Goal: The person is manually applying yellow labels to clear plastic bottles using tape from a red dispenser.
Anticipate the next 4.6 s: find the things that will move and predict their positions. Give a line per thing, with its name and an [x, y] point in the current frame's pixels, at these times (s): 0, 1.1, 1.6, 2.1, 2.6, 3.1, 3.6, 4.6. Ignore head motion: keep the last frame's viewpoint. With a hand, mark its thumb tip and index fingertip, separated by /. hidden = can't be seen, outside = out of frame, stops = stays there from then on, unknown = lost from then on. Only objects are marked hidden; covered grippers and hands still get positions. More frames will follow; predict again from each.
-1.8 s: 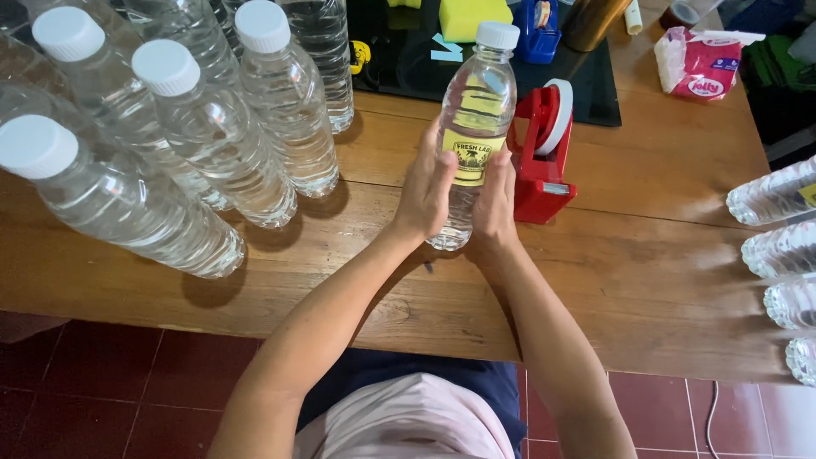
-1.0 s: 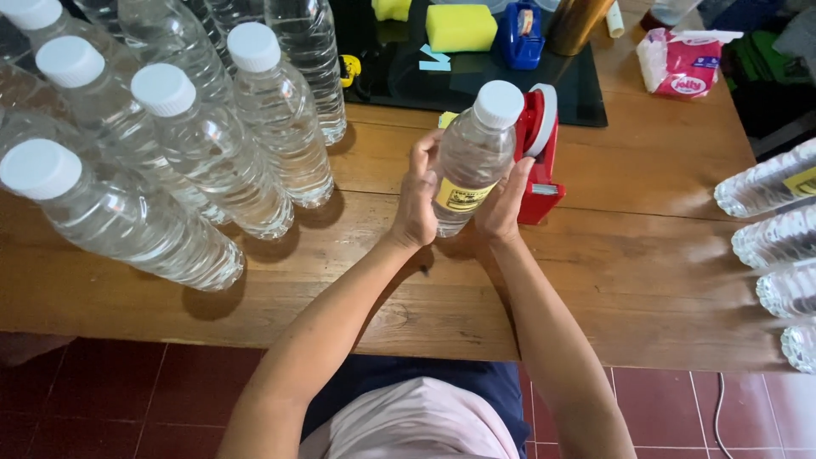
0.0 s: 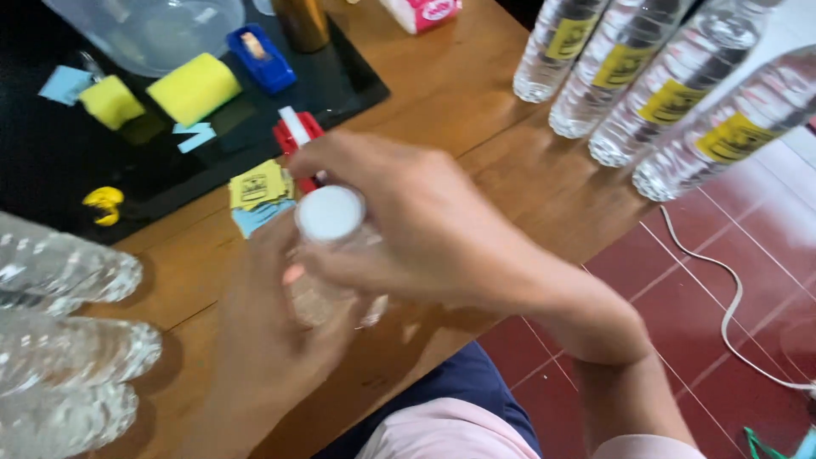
clear plastic bottle with white cap and yellow label: [338, 261] [717, 141] [613, 202] stops
yellow paper label: hidden hidden hidden hidden hidden [234, 198] [253, 331] [241, 342]
left hand: [364, 282]/[316, 204] [759, 175]/[755, 81] [737, 162]/[734, 49] [213, 315]/[230, 184] [157, 261]/[187, 226] [147, 270]/[162, 243] [246, 333]/[259, 315] [322, 274]/[320, 256]
right hand: [308, 257]/[294, 172] [763, 111]/[807, 85] [773, 119]/outside [298, 315]/[270, 270] [262, 197]/[259, 186] [273, 205]/[279, 207] [302, 334]/[299, 325] [317, 206]/[318, 200]

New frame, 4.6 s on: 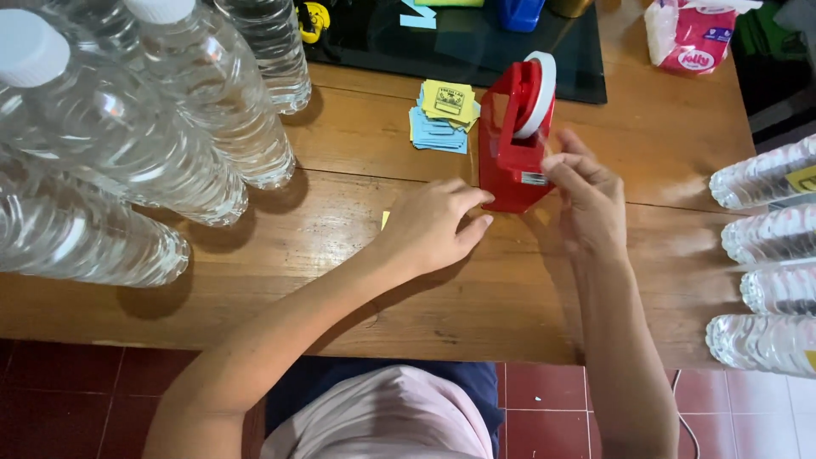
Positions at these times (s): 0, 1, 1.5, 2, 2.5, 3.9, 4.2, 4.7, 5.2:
yellow paper label: [386, 221] [386, 221] [386, 221] [386, 221] [386, 221] [406, 232] [406, 231] [397, 225] [191, 291]
strip of clear tape: hidden [523, 229] [493, 253] [431, 276] [417, 264] [408, 233] [408, 232] [399, 226] [189, 284]
left hand: [484, 223]/[488, 206] [530, 194]/[518, 210] [486, 236]/[482, 221] [388, 246]/[395, 241] [368, 252]/[372, 237] [380, 231]/[380, 227] [381, 232]/[379, 230] [359, 238]/[359, 233] [108, 339]/[97, 347]
right hand: [538, 165]/[538, 159] [523, 266]/[515, 266] [495, 282]/[502, 278] [462, 291]/[488, 232] [453, 280]/[472, 222] [437, 238]/[460, 217] [439, 236]/[461, 215] [441, 240]/[460, 222] [278, 227]/[256, 210]

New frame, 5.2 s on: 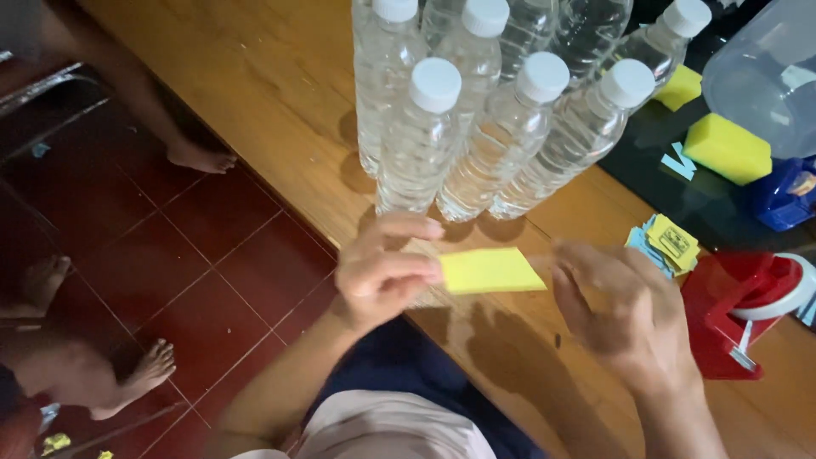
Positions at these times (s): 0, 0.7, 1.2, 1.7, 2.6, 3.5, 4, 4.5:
clear plastic bottle with white cap: [418, 150] [419, 168] [621, 276] [733, 325] [775, 307] [715, 299] stops
yellow paper label: [491, 270] [400, 119] [649, 255] outside [716, 394] [674, 318] stops
strip of clear tape: [495, 265] [400, 118] [646, 253] [812, 288] [713, 392] [672, 319] stops
left hand: [438, 266]/[436, 268] [426, 203]/[349, 159] [611, 324]/[561, 287] [724, 345]/[724, 308] [652, 383]/[648, 351] [653, 289]/[655, 285] [658, 288]/[660, 284] [659, 283]/[670, 279]
right hand: [563, 267]/[562, 247] [418, 114]/[465, 19] [663, 244]/outside [792, 287]/outside [777, 435]/outside [692, 336]/[733, 313] stops

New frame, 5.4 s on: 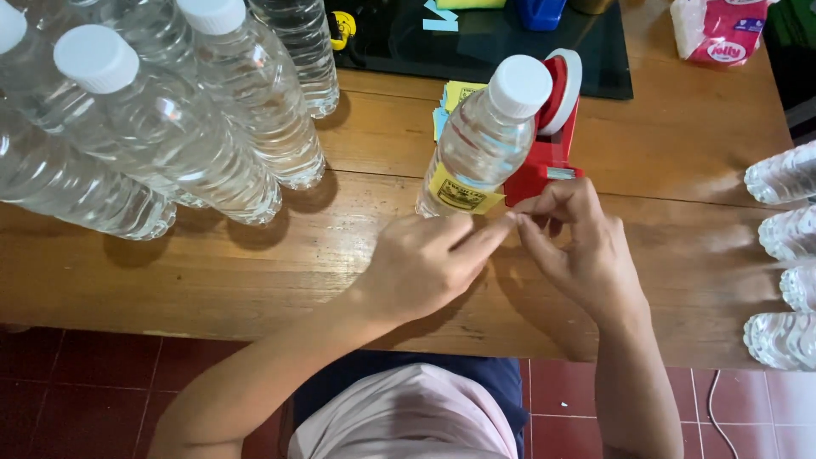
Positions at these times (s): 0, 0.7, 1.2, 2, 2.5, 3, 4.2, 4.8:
left hand: [484, 234]/[507, 222] [490, 222]/[497, 225] [494, 221]/[502, 219] [489, 224]/[544, 193] [499, 216]/[503, 224] [502, 220]/[503, 230] [481, 250]/[511, 225] [487, 216]/[452, 110]
right hand: [521, 223]/[544, 208] [534, 221]/[559, 199] [520, 222]/[539, 199] [531, 223]/[528, 221] [519, 226]/[544, 207] [520, 233]/[545, 216] [514, 208]/[513, 205] [512, 188]/[513, 191]

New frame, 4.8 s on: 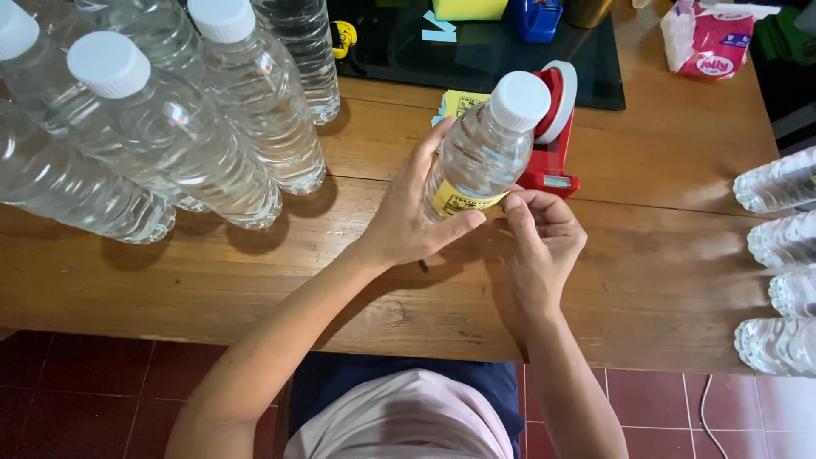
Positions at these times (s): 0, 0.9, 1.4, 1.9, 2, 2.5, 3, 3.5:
clear plastic bottle with white cap: [477, 158] [442, 117] [469, 131] [469, 143] [469, 146] [469, 160] [470, 156] [471, 143]
yellow paper label: [465, 199] [439, 135] [469, 141] [467, 163] [467, 168] [468, 181] [467, 176] [468, 160]
strip of clear tape: [468, 200] [439, 135] [469, 141] [467, 163] [467, 168] [468, 181] [467, 176] [468, 160]
left hand: [488, 223]/[455, 120] [464, 134]/[439, 88] [452, 116]/[471, 98] [432, 139]/[458, 108] [450, 148]/[457, 110] [435, 157]/[462, 111] [435, 164]/[454, 101] [462, 165]/[443, 100]
right hand: [512, 196]/[512, 199] [486, 123]/[472, 102] [484, 126]/[456, 100] [492, 141]/[435, 122] [481, 149]/[442, 123] [514, 165]/[448, 134] [470, 174]/[455, 137] [482, 162]/[464, 121]

